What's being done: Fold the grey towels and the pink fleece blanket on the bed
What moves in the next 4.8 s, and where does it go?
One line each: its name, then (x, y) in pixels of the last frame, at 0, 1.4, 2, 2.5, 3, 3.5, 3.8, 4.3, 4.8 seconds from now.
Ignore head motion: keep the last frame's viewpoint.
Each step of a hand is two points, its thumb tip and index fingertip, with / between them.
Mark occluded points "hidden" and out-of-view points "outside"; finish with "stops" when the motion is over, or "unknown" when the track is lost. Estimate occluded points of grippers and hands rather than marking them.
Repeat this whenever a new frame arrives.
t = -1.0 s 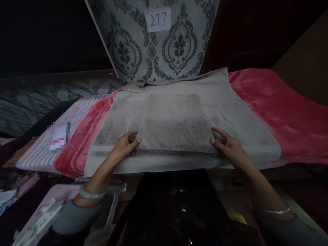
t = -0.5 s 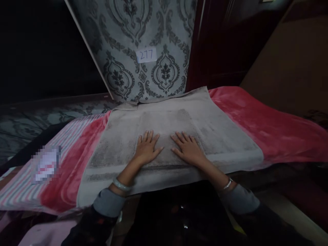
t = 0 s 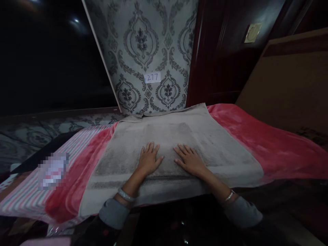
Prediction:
left hand: (163, 157)/(160, 146) (158, 137)/(154, 131) (151, 135)/(148, 130) (148, 142)/(146, 137) (146, 161)/(142, 152) (142, 174)/(146, 162) (139, 176)/(145, 169) (135, 176)/(142, 171) (174, 176)/(171, 159)
right hand: (175, 160)/(174, 149) (172, 140)/(170, 133) (172, 139)/(171, 133) (193, 149)/(192, 141) (201, 166)/(199, 152) (205, 174)/(195, 161) (207, 176)/(196, 165) (209, 176)/(200, 168) (175, 167)/(168, 156)

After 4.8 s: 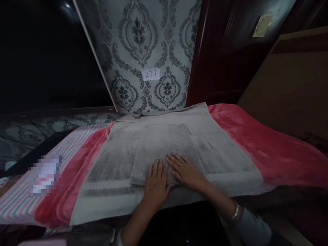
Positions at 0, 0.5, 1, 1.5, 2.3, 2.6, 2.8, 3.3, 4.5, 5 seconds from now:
left hand: (170, 182)/(168, 164) (172, 184)/(172, 170) (176, 187)/(172, 176) (175, 183)/(173, 177) (169, 183)/(174, 178) (166, 183)/(172, 176) (147, 178)/(151, 172) (140, 171)/(137, 161) (137, 182)/(138, 169) (132, 184)/(139, 175)
right hand: (172, 172)/(165, 160) (161, 158)/(156, 149) (160, 132)/(159, 127) (150, 143)/(146, 136) (150, 145)/(147, 137) (183, 173)/(176, 161) (198, 184)/(193, 169) (201, 173)/(198, 162) (203, 181)/(199, 171) (205, 184)/(197, 173)

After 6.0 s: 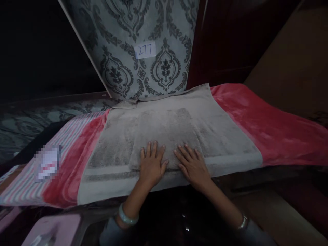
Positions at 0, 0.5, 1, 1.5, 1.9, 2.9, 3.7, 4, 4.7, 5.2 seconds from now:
left hand: (167, 159)/(166, 145) (162, 163)/(165, 152) (149, 155)/(149, 143) (140, 141)/(146, 136) (155, 129)/(157, 122) (177, 130)/(180, 121) (184, 119)/(184, 112) (158, 125)/(158, 118) (147, 139)/(147, 131) (140, 153)/(134, 144)
right hand: (180, 162)/(173, 151) (180, 160)/(174, 153) (159, 155)/(155, 144) (154, 161)/(147, 152) (143, 164)/(136, 154) (172, 171)/(164, 154) (177, 161)/(170, 146) (172, 157)/(165, 147) (178, 175)/(170, 163) (199, 156)/(199, 143)

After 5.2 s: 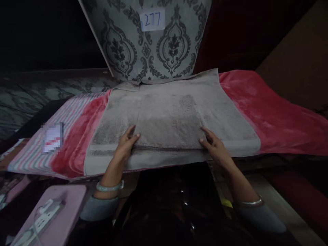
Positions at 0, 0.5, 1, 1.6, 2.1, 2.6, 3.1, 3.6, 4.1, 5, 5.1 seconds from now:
left hand: (141, 133)/(135, 125) (143, 136)/(141, 127) (144, 140)/(141, 131) (143, 139)/(140, 130) (142, 138)/(139, 130) unknown
right hand: (199, 139)/(199, 127) (201, 135)/(198, 128) (205, 138)/(203, 131) (185, 149)/(193, 149) (184, 146)/(190, 149) (177, 142)/(181, 148) (188, 138)/(184, 135) (176, 144)/(173, 131) (181, 127)/(179, 117) (163, 124)/(161, 115) (163, 116)/(161, 108)

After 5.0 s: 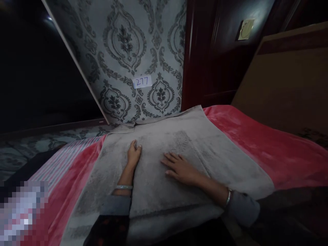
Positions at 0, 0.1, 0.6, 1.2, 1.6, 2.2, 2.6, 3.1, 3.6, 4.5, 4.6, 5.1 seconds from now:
left hand: (140, 145)/(137, 139) (141, 145)/(141, 139) (140, 148)/(143, 139) (139, 146)/(140, 135) (146, 146)/(144, 136) (158, 158)/(157, 147) (139, 184)/(141, 171) (158, 214)/(158, 194) (158, 207)/(169, 194) (148, 204)/(157, 196) (149, 209)/(158, 202) (162, 221)/(173, 204)
right hand: (164, 170)/(160, 159) (163, 160)/(159, 151) (162, 147)/(161, 139) (183, 137)/(183, 128) (174, 139)/(175, 131) (169, 159)/(167, 148) (204, 186)/(197, 171) (202, 201)/(195, 183) (187, 202)/(177, 188) (186, 195)/(174, 188) (187, 200)/(175, 192) (190, 211)/(183, 189)

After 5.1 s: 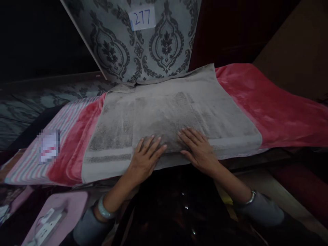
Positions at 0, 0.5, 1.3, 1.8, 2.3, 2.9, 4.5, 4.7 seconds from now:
left hand: (156, 158)/(165, 147) (155, 158)/(164, 148) (151, 147)/(158, 141) (163, 128)/(169, 117) (158, 105)/(156, 99) (163, 156)/(172, 145) (138, 140)/(136, 131) (139, 141)/(137, 133)
right hand: (179, 152)/(176, 138) (182, 155)/(175, 142) (170, 151)/(164, 144) (163, 155)/(154, 145) (164, 157)/(154, 145) (172, 119)/(166, 115) (199, 135)/(195, 126) (199, 136)/(196, 127)

